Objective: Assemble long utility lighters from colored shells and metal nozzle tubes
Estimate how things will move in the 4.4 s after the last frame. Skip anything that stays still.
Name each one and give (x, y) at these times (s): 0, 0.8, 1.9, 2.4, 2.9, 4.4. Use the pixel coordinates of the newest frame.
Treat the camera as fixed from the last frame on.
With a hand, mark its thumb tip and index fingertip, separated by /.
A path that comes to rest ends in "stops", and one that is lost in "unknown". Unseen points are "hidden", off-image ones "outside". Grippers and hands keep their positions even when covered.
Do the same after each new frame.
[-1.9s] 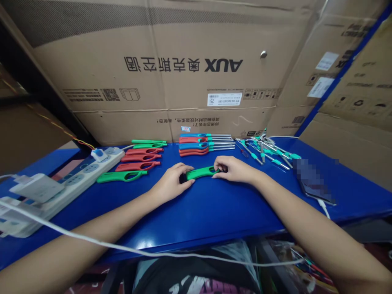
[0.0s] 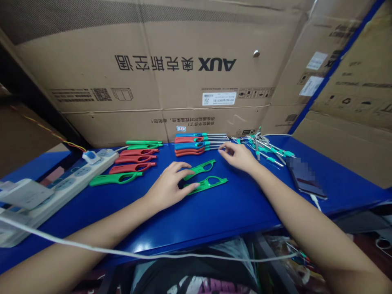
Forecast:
green lighter shell half with inner parts: (203, 185) (198, 181) (193, 179) stops
metal nozzle tube with teal collar and wires: hidden (248, 140) (211, 165) (216, 172) (215, 179) (215, 171)
left hand: (198, 185)/(197, 175) (192, 185)/(194, 180) (191, 171)/(190, 159) (191, 174)/(191, 171) (191, 177)/(193, 176) (189, 173)/(191, 167)
right hand: (221, 152)/(219, 151) (247, 145)/(246, 146) (211, 167)/(212, 167) (216, 176)/(217, 173) (216, 183)/(217, 180) (215, 173)/(215, 174)

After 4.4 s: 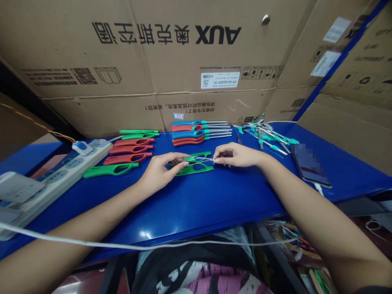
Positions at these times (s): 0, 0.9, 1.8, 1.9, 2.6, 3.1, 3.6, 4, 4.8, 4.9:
metal nozzle tube with teal collar and wires: (214, 161) (208, 169) (206, 171) (206, 171) (205, 167) (207, 169) (215, 168) stops
left hand: (187, 163)/(189, 157) (188, 165)/(190, 161) (190, 168)/(194, 164) (190, 168)/(194, 164) (189, 165)/(192, 162) (188, 167)/(191, 164) (188, 169)/(191, 168) stops
right hand: (214, 162)/(215, 164) (208, 172)/(205, 168) (203, 175)/(200, 173) (202, 174)/(201, 173) (203, 171)/(202, 166) (203, 175)/(206, 171) (217, 170)/(217, 168) (218, 176)/(219, 171) (218, 170)/(220, 173) (220, 169)/(222, 173)

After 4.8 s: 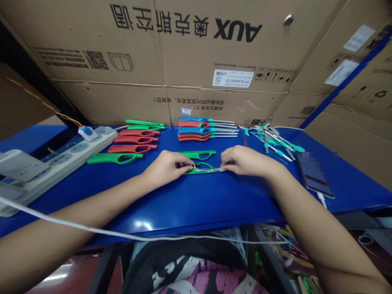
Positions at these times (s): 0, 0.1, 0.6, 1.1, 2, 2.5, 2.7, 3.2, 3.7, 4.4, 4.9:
metal nozzle tube with teal collar and wires: (219, 169) (219, 169) (218, 169) (218, 169) (214, 168) (209, 170) (209, 170) (209, 168) (212, 170) (211, 168) (207, 168)
left hand: (193, 167)/(195, 166) (193, 168)/(195, 167) (192, 167)/(193, 169) (190, 171)/(187, 173) (190, 175)/(196, 165) (192, 175)/(197, 166) (192, 175)/(197, 166) (192, 175)/(201, 166) (191, 174)/(200, 168) (189, 174)/(199, 172) (188, 177)/(198, 172)
right hand: (222, 169)/(224, 172) (224, 168)/(225, 173) (225, 167)/(225, 172) (225, 167)/(224, 172) (207, 165)/(208, 163) (205, 167)/(206, 168) (205, 167)/(205, 169) (208, 170)/(207, 167) (213, 173)/(210, 172) (210, 166)/(208, 170) (210, 171)/(207, 172)

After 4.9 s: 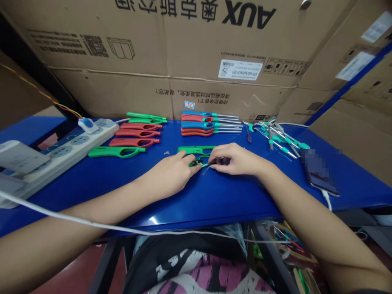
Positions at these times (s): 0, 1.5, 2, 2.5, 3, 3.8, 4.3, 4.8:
green lighter shell half with inner parts: (199, 163) (203, 162) (203, 162) (198, 163) (194, 165) (191, 167) stops
metal nozzle tube with teal collar and wires: (211, 163) (233, 161) (233, 164) (230, 162) (227, 163) (213, 167) (210, 167) (209, 168)
small teal plastic trigger: hidden hidden hidden (218, 148) (225, 155) (203, 164) stops
left hand: (191, 172)/(201, 167) (193, 165)/(200, 165) (190, 165)/(197, 163) (193, 168)/(200, 159) (193, 172)/(198, 164) stops
right hand: (214, 167)/(210, 168) (250, 136)/(246, 127) (259, 130)/(253, 121) (222, 149)/(220, 148) (227, 160)/(229, 155) (209, 164)/(209, 167) stops

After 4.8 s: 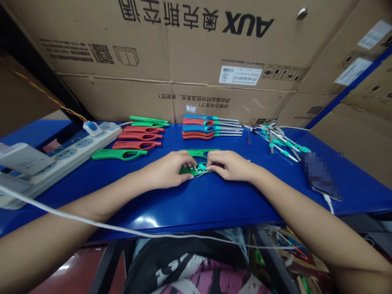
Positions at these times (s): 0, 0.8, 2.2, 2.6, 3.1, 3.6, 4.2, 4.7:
green lighter shell half with inner parts: (191, 170) (191, 170) (193, 169) (197, 167) (199, 166) (200, 166) (197, 166) (196, 169)
left hand: (194, 176)/(198, 168) (194, 176)/(198, 168) (193, 176)/(199, 164) (202, 169)/(199, 170) (200, 166)/(197, 167) (200, 166)/(198, 167) (196, 166)/(200, 163) (197, 168)/(198, 166)
right hand: (208, 168)/(210, 171) (209, 167)/(212, 170) (206, 173)/(204, 158) (204, 173)/(201, 165) (217, 167)/(217, 165) stops

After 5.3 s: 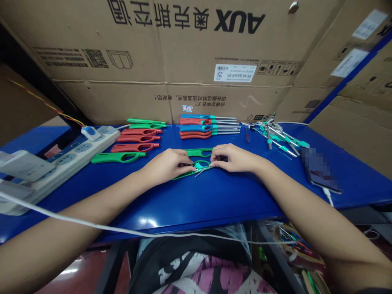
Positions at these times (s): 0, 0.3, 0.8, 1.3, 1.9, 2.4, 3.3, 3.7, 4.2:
green lighter shell half with inner parts: (192, 171) (193, 171) (192, 171) (196, 169) (198, 168) (198, 167) (197, 166) (198, 166) (202, 165)
metal nozzle tube with teal collar and wires: (211, 166) (210, 166) (211, 166) (210, 167) (211, 167) (211, 166) (230, 163) stops
left hand: (197, 170)/(195, 167) (196, 169)/(196, 165) (194, 171)/(196, 165) (195, 170)/(196, 171) (191, 173)/(200, 172) (193, 173)/(200, 172) (195, 172)/(203, 164) (194, 171)/(202, 166) (193, 171)/(202, 168)
right hand: (211, 165)/(213, 166) (211, 167)/(213, 167) (211, 167)/(214, 167) (211, 166)/(214, 167) (211, 167)/(214, 166) (211, 168)/(215, 167) (266, 134)/(264, 130) (277, 138)/(275, 134) (263, 135)/(267, 132)

